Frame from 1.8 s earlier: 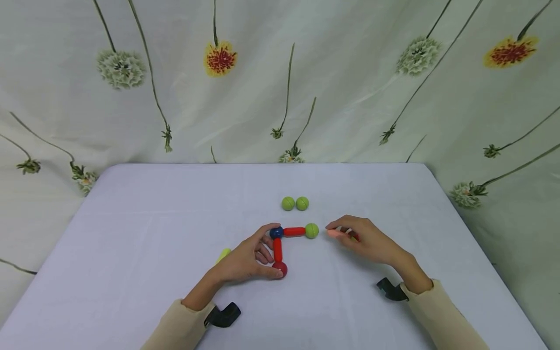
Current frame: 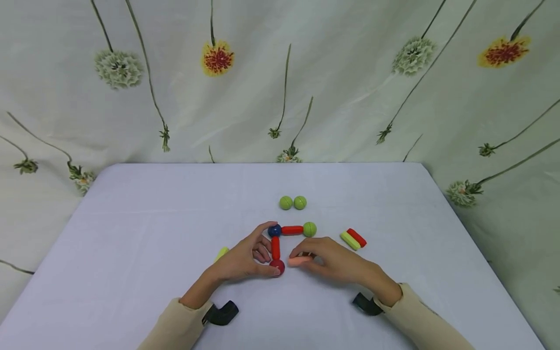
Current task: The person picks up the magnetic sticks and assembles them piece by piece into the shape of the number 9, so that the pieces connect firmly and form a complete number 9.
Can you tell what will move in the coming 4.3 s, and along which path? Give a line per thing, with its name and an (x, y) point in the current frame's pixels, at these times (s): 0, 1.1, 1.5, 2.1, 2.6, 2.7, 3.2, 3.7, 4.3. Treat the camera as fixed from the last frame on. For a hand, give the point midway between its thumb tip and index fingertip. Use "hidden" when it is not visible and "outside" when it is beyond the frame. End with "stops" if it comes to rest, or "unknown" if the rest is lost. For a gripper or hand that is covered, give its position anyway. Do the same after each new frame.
left hand: (268, 246) (268, 246) (271, 262) (273, 269) stops
right hand: (284, 263) (284, 266) (283, 266) (283, 265) (294, 233) (295, 223) (292, 200) (287, 202) (290, 204)

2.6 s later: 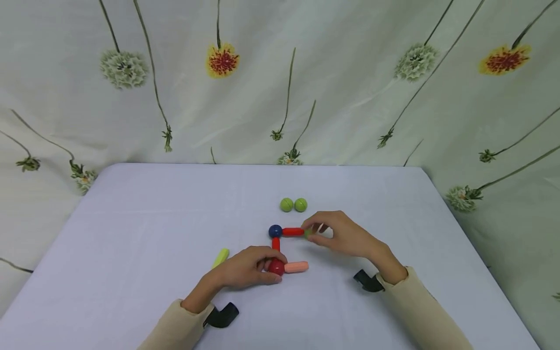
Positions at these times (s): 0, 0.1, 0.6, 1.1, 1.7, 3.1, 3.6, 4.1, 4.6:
green magnetic ball: (300, 205) (300, 205) (300, 205) (301, 206) (303, 206) (320, 249) (316, 262) stops
right hand: (295, 235) (296, 225) (294, 202) (289, 204) (291, 206) (306, 251) (304, 265) (313, 255) (334, 241)

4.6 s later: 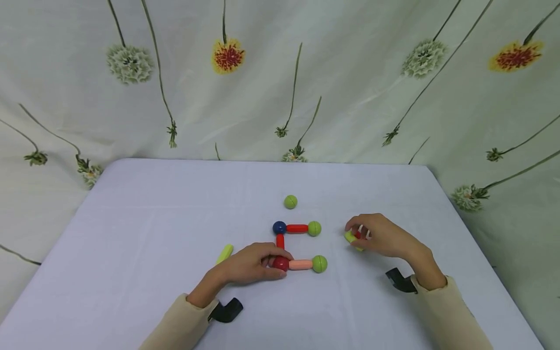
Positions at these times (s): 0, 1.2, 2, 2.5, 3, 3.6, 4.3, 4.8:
red magnetic stick: (359, 234) (360, 236) (356, 225) (345, 227) (327, 237) (319, 243) stops
right hand: (337, 239) (345, 234) (341, 226) (329, 228) (313, 233) (305, 238) stops

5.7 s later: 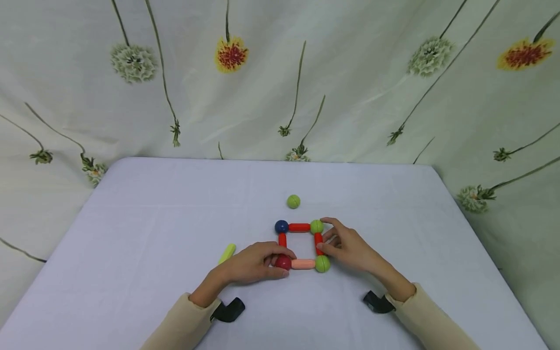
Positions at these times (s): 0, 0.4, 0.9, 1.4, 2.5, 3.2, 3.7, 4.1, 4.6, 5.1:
yellow-green magnetic stick: (227, 254) (227, 254) (227, 254) (227, 254) (248, 261) (292, 279) (318, 287) (325, 285) (326, 279) (326, 279)
left hand: (281, 264) (281, 261) (272, 254) (224, 252) (242, 260) (285, 274) (310, 273) (315, 268) (316, 265) (314, 263)

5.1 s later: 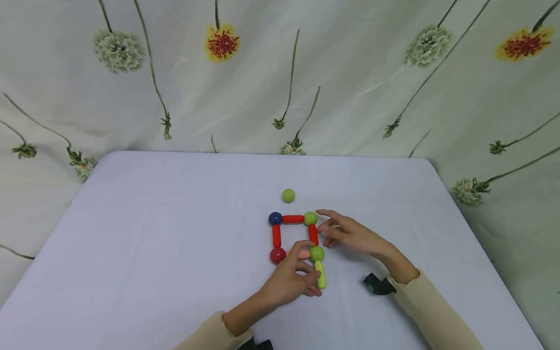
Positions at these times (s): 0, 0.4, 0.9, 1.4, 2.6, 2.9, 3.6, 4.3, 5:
green magnetic ball: (288, 195) (288, 195) (288, 195) (288, 195) (288, 195) (291, 195) (321, 207) (336, 293) (327, 296)
left hand: (308, 258) (309, 259) (309, 259) (306, 258) (286, 246) (278, 242) (272, 240) stops
right hand: (308, 222) (317, 216) (317, 217) (306, 205) (274, 196) (277, 196) (305, 210) (317, 298) (313, 306)

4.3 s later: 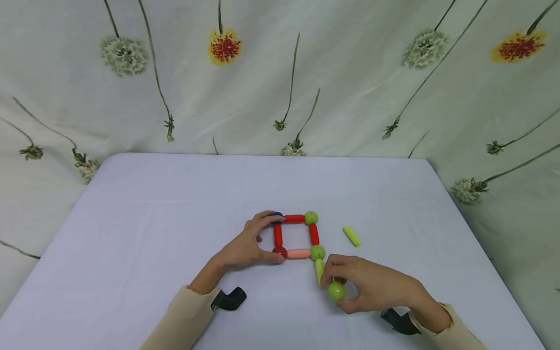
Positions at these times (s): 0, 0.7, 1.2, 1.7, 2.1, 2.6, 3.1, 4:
pink magnetic stick: (298, 254) (298, 254) (296, 242) stops
green magnetic ball: (318, 253) (318, 253) (314, 240) stops
red magnetic stick: (314, 234) (314, 234) (310, 223) stops
yellow-green magnetic stick: (319, 271) (319, 271) (318, 253) stops
green magnetic ball: (337, 291) (328, 294) (326, 280) (324, 278) (324, 278) (324, 278) hidden hidden
yellow-green magnetic stick: (352, 236) (352, 236) (352, 236) (352, 236) (352, 234) (343, 235) (303, 268) (300, 279)
magnetic assembly of red sticks and colored balls: (287, 228) (287, 228) (284, 218) stops
left hand: (273, 238) (274, 239) (270, 227) stops
right hand: (318, 296) (315, 304) (311, 286) (314, 265) (337, 235) (328, 236) (288, 271) (286, 282)

